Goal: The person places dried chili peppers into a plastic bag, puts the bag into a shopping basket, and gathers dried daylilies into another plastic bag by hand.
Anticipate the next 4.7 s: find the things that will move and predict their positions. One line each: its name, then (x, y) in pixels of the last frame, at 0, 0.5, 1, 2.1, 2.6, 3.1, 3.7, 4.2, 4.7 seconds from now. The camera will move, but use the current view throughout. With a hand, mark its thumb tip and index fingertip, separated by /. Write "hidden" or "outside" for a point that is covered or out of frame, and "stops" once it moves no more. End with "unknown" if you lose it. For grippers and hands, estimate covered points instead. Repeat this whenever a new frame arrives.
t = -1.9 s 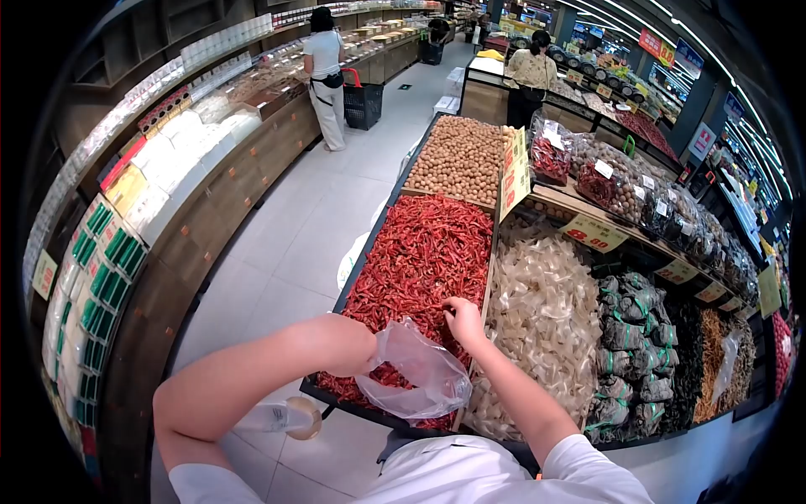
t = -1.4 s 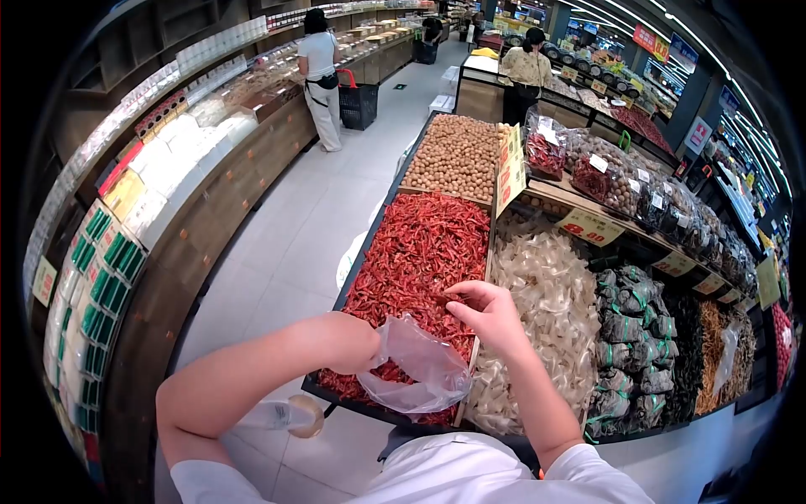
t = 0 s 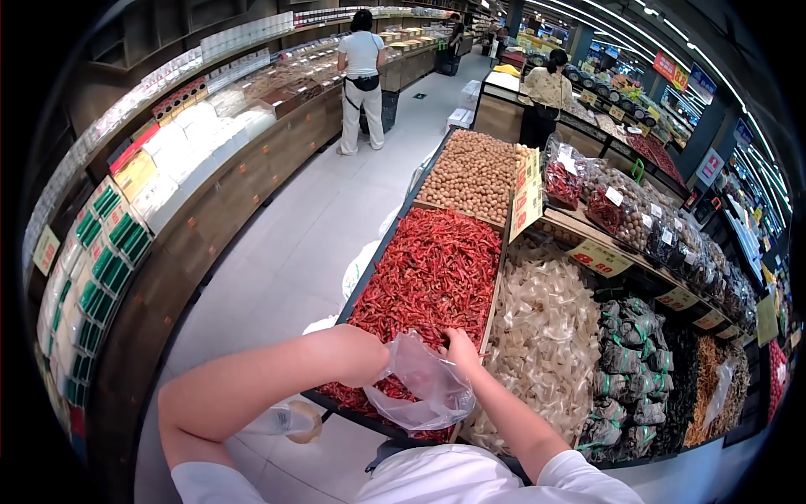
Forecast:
pinch of dried red chilies: hidden (456, 342) (476, 316) (411, 385) hidden hidden hidden hidden hidden
pinch of dried red chilies: hidden hidden hidden hidden (479, 355) (488, 359) (465, 352) (450, 346) (465, 349)
right hand: (441, 351)/(448, 333) (452, 341)/(454, 336) (468, 313)/(469, 309) (419, 396)/(415, 381) (484, 357)/(482, 353) (495, 371)/(495, 365) (447, 354)/(458, 330) (443, 356)/(448, 338) (462, 347)/(463, 342)

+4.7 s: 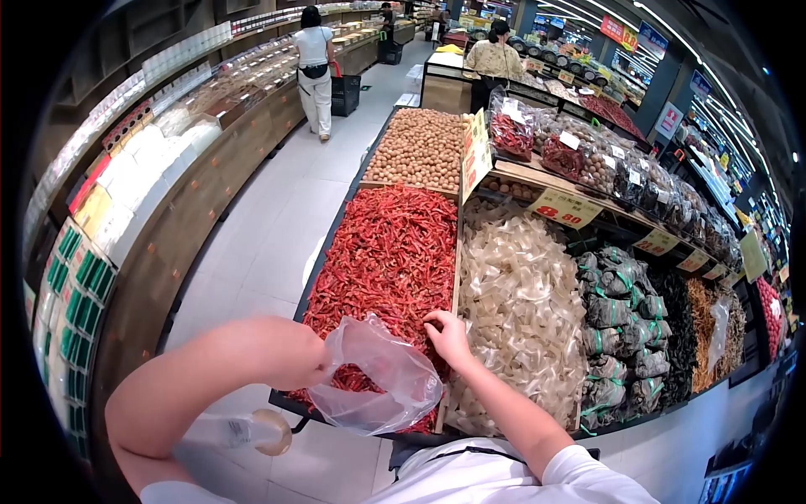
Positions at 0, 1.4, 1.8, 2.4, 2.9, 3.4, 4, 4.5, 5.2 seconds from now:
clear plastic bag: (375, 377) (370, 377) (369, 380) (363, 381) (363, 378) (358, 381) (365, 381) (364, 381) (350, 382)
pinch of dried red chilies: (432, 325) (420, 331) hidden hidden hidden (426, 324) (428, 320) (439, 305) (364, 372)
right hand: (427, 324)/(428, 318) (423, 334)/(419, 322) (423, 324)/(427, 310) (410, 343)/(412, 318) (406, 341)/(410, 329) (421, 323)/(420, 319) (423, 317)/(424, 314) (434, 303)/(435, 299) (378, 377)/(370, 366)

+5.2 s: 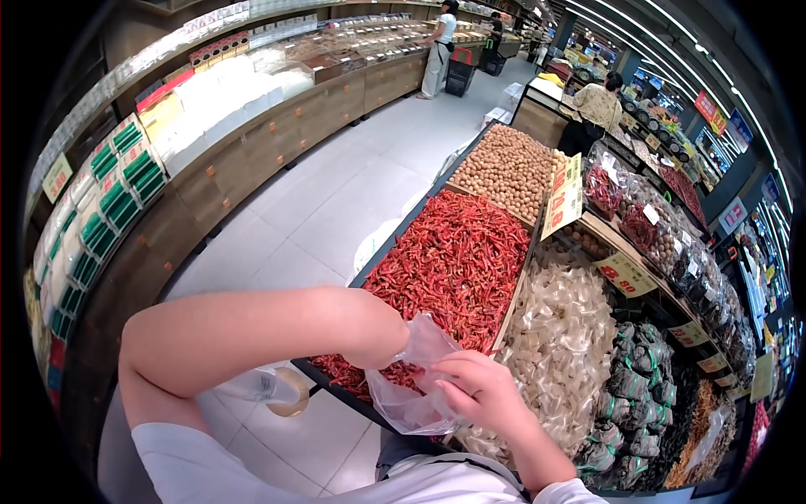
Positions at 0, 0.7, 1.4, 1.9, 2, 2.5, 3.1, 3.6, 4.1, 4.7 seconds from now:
clear plastic bag: (413, 378) (428, 374) (427, 375) (428, 375) (428, 375) (427, 376) (423, 377) (440, 374) (461, 369) (457, 367)
pinch of dried red chilies: hidden hidden (482, 328) (490, 330) (493, 327) (465, 334) (462, 368) hidden hidden hidden
left hand: (380, 355)/(362, 353) (361, 347)/(359, 345) (377, 351)/(359, 345) (381, 349)/(361, 346) (381, 349)/(361, 346) (379, 349)/(362, 346) (379, 351)/(363, 348) (385, 352)/(368, 348) (401, 356)/(389, 352) (400, 355)/(387, 351)
right hand: (442, 382)/(440, 370) (446, 339)/(463, 314) (478, 326)/(481, 322) (486, 328)/(487, 325) (488, 326)/(489, 323) (478, 338)/(477, 327) (462, 361)/(460, 350) (487, 351)/(487, 348) (529, 331)/(528, 329) (465, 331)/(462, 325)

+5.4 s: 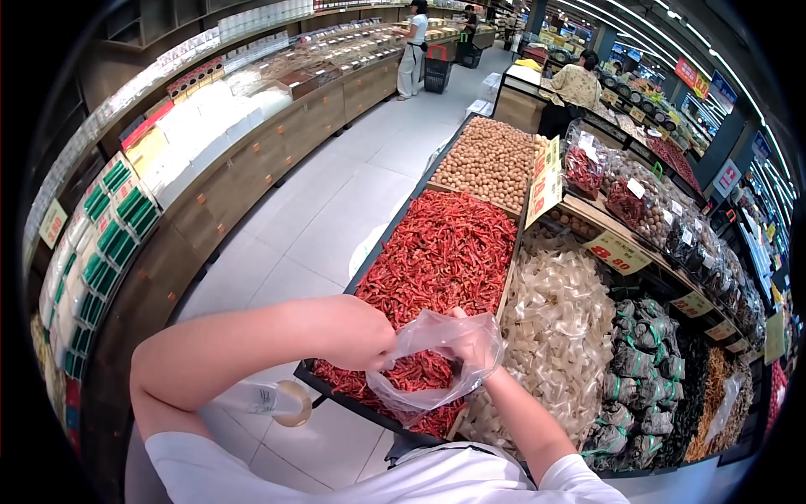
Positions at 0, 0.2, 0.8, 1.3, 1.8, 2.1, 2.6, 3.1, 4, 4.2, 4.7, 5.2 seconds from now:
clear plastic bag: (435, 362) (435, 363) (435, 362) (430, 365) (434, 365) (433, 365) (433, 366) (436, 365) (425, 372) (424, 372) (420, 379) (421, 371)
pinch of dried red chilies: hidden hidden hidden hidden hidden hidden hidden (501, 283) (502, 285) (453, 283) (419, 307) (458, 285)
right hand: (440, 343)/(438, 328) (459, 317)/(461, 313) (509, 286)/(515, 275) (485, 333)/(485, 317) (475, 303)/(489, 279) (446, 315)/(461, 287) (456, 313)/(459, 314) (496, 284)/(501, 279) (494, 283)/(495, 280) (447, 290)/(455, 278) (417, 315)/(419, 298) (457, 288)/(461, 283)

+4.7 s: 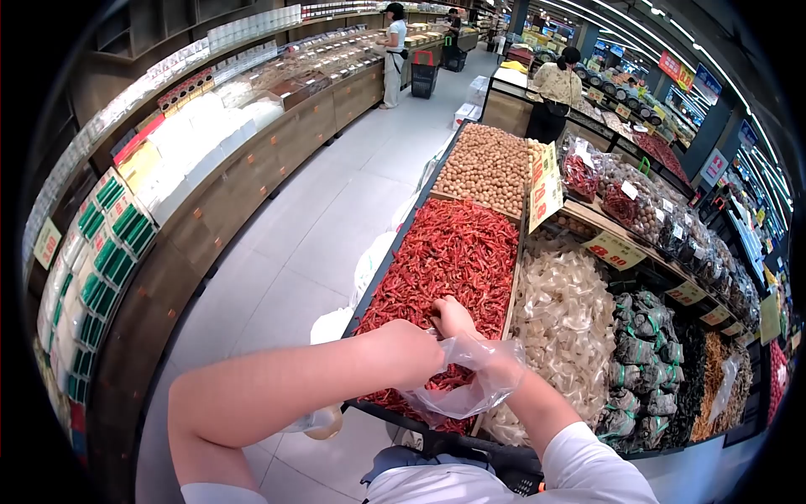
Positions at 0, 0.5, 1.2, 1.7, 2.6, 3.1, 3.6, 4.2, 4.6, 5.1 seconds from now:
pinch of dried red chilies: (436, 312) (477, 290) hidden hidden hidden hidden hidden hidden hidden hidden
pinch of dried red chilies: hidden hidden hidden hidden hidden hidden (461, 313) (515, 310) (483, 356) hidden
right hand: (435, 321)/(435, 304) (476, 292)/(479, 288) (475, 373)/(474, 355) (499, 328)/(501, 317) (439, 323)/(441, 321) (439, 321)/(452, 313) (454, 316)/(459, 313) (511, 312)/(514, 308) (499, 356)/(502, 346) (526, 308)/(525, 304)

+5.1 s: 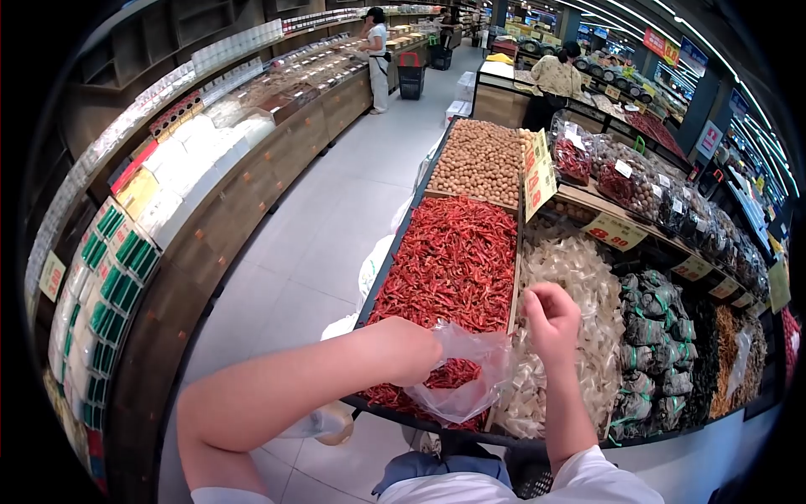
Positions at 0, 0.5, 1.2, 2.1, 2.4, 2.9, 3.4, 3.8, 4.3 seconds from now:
pinch of dried red chilies: hidden hidden (449, 296) (508, 316) (475, 350) (461, 375) hidden hidden hidden
right hand: (523, 297)/(522, 293) (429, 307)/(436, 284) (446, 301)/(446, 296) (508, 318)/(510, 311) (479, 354)/(479, 345) (478, 383)/(472, 372) (501, 352)/(509, 339) (529, 300)/(527, 302) (449, 307)/(461, 281)

